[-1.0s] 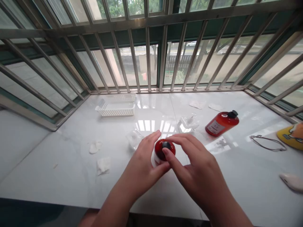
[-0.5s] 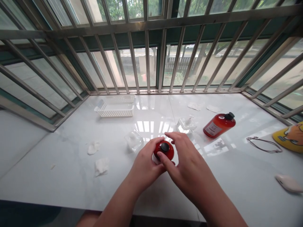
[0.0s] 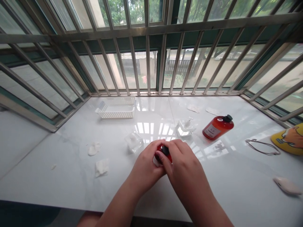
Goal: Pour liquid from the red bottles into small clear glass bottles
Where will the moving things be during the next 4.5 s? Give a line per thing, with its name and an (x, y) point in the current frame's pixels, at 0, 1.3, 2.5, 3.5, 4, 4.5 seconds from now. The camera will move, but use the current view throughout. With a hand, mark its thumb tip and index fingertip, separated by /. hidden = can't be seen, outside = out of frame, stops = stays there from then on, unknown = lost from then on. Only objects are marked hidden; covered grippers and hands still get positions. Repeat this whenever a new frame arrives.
black bottle cap: (165, 149) hidden (212, 152) stops
clear square glass bottle: (134, 143) (134, 143) (141, 143) stops
white pump top: (132, 138) (132, 138) (139, 139) (136, 139) stops
left hand: (164, 162)/(167, 142) (138, 137)/(129, 126) (148, 145)/(137, 137) (144, 144)/(136, 138) (145, 145)/(142, 136) (143, 140)/(138, 136)
right hand: (163, 152)/(162, 147) (207, 145)/(211, 148) (151, 161)/(155, 138) (152, 158)/(156, 138) stops

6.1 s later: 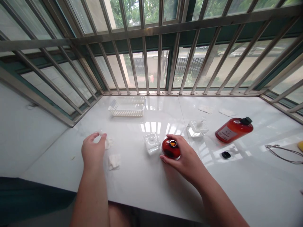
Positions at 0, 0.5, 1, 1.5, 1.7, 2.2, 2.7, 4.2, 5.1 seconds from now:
red plastic bottle: (171, 149) (171, 149) (171, 148) (174, 143) (175, 144) (183, 144) (183, 144) (170, 151) (167, 149)
clear square glass bottle: (152, 144) (152, 144) (152, 144) (152, 144) (151, 142) (148, 140) (169, 169) (197, 137) (189, 139)
white pump top: (98, 135) (103, 136) (108, 137) (114, 139) stops
right hand: (163, 155)/(167, 137) (163, 155)/(167, 137) (163, 154)/(168, 137) (165, 149)/(174, 132) (165, 149)/(175, 131) (192, 154)/(189, 138) unknown

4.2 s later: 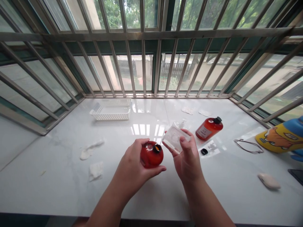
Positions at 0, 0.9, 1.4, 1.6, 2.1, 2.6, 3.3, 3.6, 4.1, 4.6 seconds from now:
clear square glass bottle: (176, 139) (169, 141) (169, 141) stops
left hand: (164, 167)/(149, 143) (158, 162)/(150, 139) (158, 161)/(150, 138) (158, 160)/(149, 138) (158, 160)/(150, 139) (159, 160)/(151, 138) stops
right hand: (181, 135)/(182, 131) (169, 142)/(177, 133) (167, 144)/(178, 134) (166, 143)/(177, 134) stops

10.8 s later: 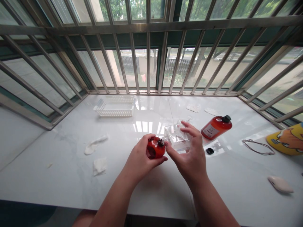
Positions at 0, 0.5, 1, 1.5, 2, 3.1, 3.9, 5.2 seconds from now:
right hand: (168, 142)/(181, 131) (168, 142)/(181, 131) (168, 142)/(181, 131) (169, 142)/(183, 130) (169, 142)/(184, 130) (168, 145)/(188, 128) (168, 146)/(185, 129) (168, 147)/(185, 128)

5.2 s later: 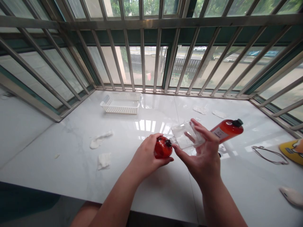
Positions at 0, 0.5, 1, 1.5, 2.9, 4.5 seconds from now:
red plastic bottle: (163, 148) (163, 148) (163, 148) (163, 148) (163, 149) (149, 137)
clear square glass bottle: (186, 136) (186, 135) (185, 136) (185, 136) (184, 136) (181, 144)
left hand: (173, 160)/(164, 137) (173, 161)/(164, 137) (173, 161)/(164, 137) (173, 161)/(164, 137) (173, 161)/(164, 138) (159, 144)/(148, 127)
right hand: (175, 147)/(195, 129) (174, 149)/(194, 128) (175, 149)/(194, 129) (175, 149)/(193, 129) (175, 149)/(192, 131) (186, 135)/(185, 143)

